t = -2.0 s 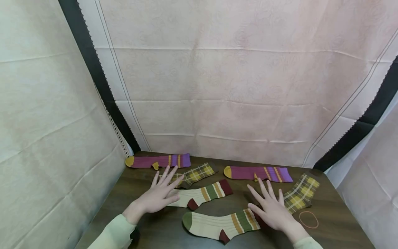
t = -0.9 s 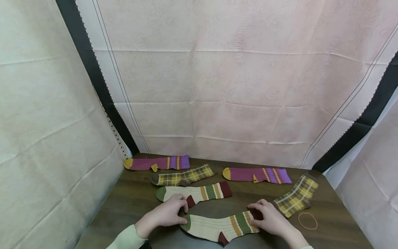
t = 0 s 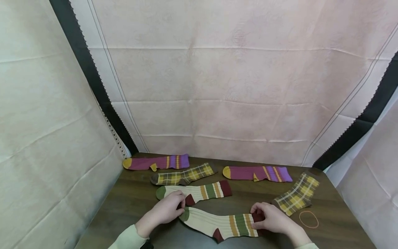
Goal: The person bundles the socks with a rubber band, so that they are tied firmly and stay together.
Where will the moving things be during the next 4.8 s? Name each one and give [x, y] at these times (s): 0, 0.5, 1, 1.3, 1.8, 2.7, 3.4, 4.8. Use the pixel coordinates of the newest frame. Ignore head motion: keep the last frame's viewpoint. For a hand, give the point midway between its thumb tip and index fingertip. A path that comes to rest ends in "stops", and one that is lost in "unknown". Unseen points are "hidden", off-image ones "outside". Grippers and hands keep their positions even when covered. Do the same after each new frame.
left hand: [182, 210] [178, 210] [179, 209] [179, 209] [179, 209] [171, 195] [157, 188] [157, 194]
right hand: [250, 220] [250, 217] [252, 217] [253, 216] [253, 216] [247, 205] [229, 188] [224, 186]

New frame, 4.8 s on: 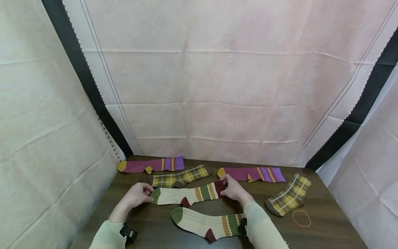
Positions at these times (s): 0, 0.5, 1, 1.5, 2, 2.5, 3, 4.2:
cream striped sock with green toe: [188, 196] [188, 196] [188, 196] [187, 196] [188, 196] [188, 196] [188, 195] [194, 188]
left hand: [152, 196] [152, 196] [153, 195] [152, 196] [154, 195] [153, 194] [153, 192] [158, 179]
right hand: [219, 187] [220, 189] [218, 187] [219, 187] [218, 189] [219, 189] [219, 189] [227, 183]

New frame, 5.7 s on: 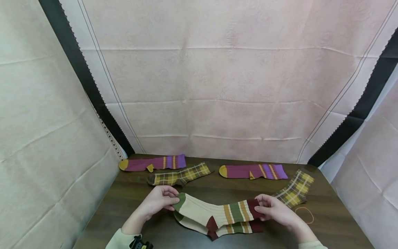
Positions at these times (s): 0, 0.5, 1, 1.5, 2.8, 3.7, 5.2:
cream striped sock with green toe: [215, 214] [217, 220] [217, 223] [216, 223] [216, 223] [215, 219] [214, 220]
left hand: [178, 197] [179, 203] [180, 207] [178, 210] [176, 211] [176, 207] [173, 201]
right hand: [252, 205] [254, 210] [253, 212] [254, 214] [253, 213] [251, 210] [250, 202]

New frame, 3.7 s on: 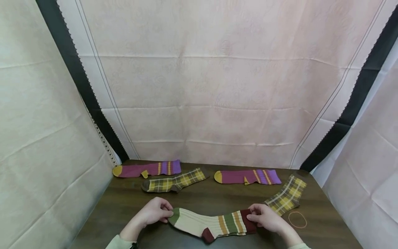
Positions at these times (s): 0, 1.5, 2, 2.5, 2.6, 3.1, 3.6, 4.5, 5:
left hand: [171, 213] [168, 207] [159, 193] [147, 183] [144, 181] [144, 183] [142, 185] stops
right hand: [246, 216] [245, 207] [230, 193] [206, 187] [202, 186] [197, 177] [197, 180] [201, 183] [202, 188]

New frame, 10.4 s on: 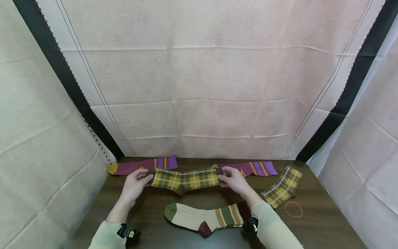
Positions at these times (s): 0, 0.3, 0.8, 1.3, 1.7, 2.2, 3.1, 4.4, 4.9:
yellow plaid sock: [183, 181] [189, 186] [198, 200] [205, 209] [207, 215] stops
left hand: [150, 173] [155, 176] [163, 190] [170, 199] [172, 204] [173, 207] [170, 208] [169, 209] [167, 202]
right hand: [218, 173] [226, 177] [234, 187] [242, 194] [245, 200] [245, 207] [245, 209] [245, 210] [255, 190]

